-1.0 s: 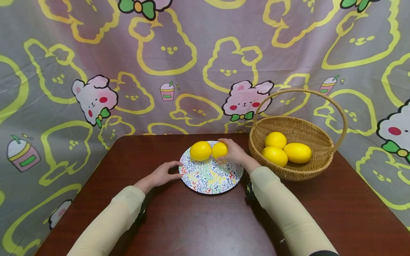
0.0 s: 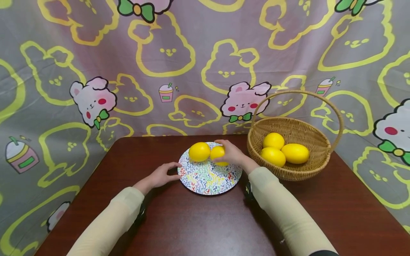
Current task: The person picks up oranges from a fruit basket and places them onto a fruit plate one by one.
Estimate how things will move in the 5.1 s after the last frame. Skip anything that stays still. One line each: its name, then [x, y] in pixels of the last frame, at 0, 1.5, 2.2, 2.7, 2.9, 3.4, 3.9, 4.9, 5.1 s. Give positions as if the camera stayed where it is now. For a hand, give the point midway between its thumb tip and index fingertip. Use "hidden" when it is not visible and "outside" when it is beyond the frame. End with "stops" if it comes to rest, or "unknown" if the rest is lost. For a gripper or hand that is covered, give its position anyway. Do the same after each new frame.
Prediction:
right hand: [213, 151] [218, 141] [241, 133] [257, 133] [263, 136] [269, 145] [268, 150] [264, 156] [264, 158]

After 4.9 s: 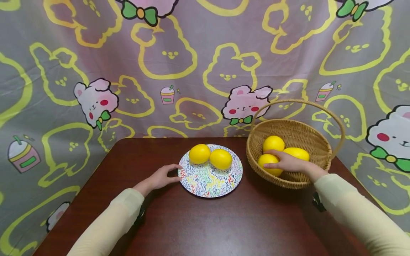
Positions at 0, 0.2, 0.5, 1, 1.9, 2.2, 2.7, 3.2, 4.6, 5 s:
yellow citrus fruit: [270, 164] [270, 165] [270, 164] [270, 159] [271, 147] [271, 144] [265, 142] [257, 142] [231, 153] [222, 158]
right hand: [265, 159] [264, 160] [264, 161] [265, 156] [267, 143] [268, 139] [261, 136] [252, 138] [225, 151] [216, 156]

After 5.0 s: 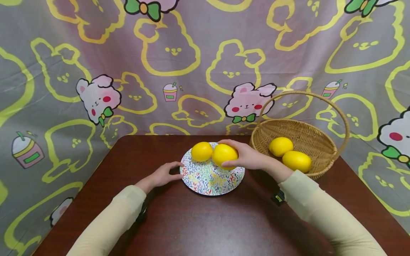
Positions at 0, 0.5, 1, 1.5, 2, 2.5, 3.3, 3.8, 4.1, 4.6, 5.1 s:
yellow citrus fruit: [225, 156] [218, 160] [213, 162] [208, 164] [203, 169] [199, 169] stops
right hand: [219, 154] [212, 157] [207, 160] [202, 162] [197, 168] [193, 167] [193, 167] [193, 167] [193, 167] [197, 164] [202, 162]

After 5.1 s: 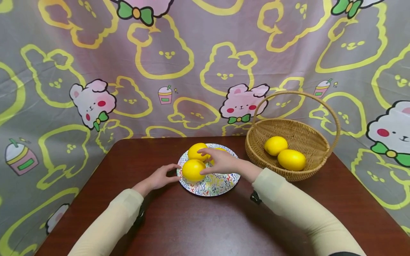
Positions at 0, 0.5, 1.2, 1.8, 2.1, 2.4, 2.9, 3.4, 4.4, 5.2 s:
right hand: [198, 163] [207, 158] [229, 146] [249, 134] [257, 129] [262, 127] [267, 126] [266, 127] [269, 141] [270, 144]

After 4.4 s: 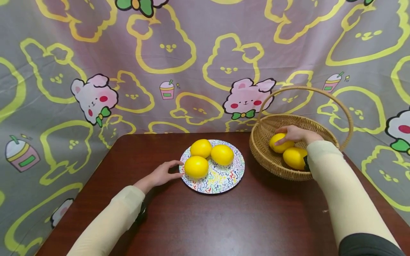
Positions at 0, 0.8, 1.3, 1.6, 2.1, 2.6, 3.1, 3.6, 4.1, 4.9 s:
yellow citrus fruit: [281, 143] [280, 143] [279, 135] [278, 130] [276, 127] [274, 126] [264, 127] [253, 136] [241, 148] [229, 166]
right hand: [275, 138] [276, 142] [275, 133] [274, 129] [272, 127] [269, 125] [260, 126] [251, 134] [238, 148] [226, 166]

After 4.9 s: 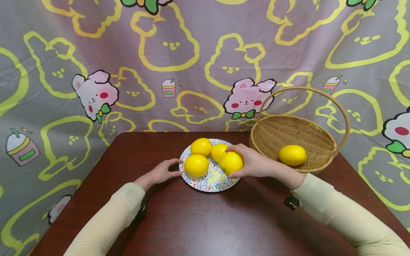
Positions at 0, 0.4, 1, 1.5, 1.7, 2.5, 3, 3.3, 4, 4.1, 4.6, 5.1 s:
yellow citrus fruit: [220, 153] [220, 153] [220, 153] [223, 149] [223, 148] [224, 144] [223, 144] [223, 144] [222, 149] stops
yellow citrus fruit: [232, 164] [229, 168] [224, 170] [222, 168] [222, 167] [218, 163] [219, 161] [219, 162] [220, 165] stops
right hand: [227, 164] [225, 169] [221, 172] [218, 169] [218, 168] [216, 161] [218, 159] [218, 160] [218, 160] [218, 160] [221, 156] [228, 155]

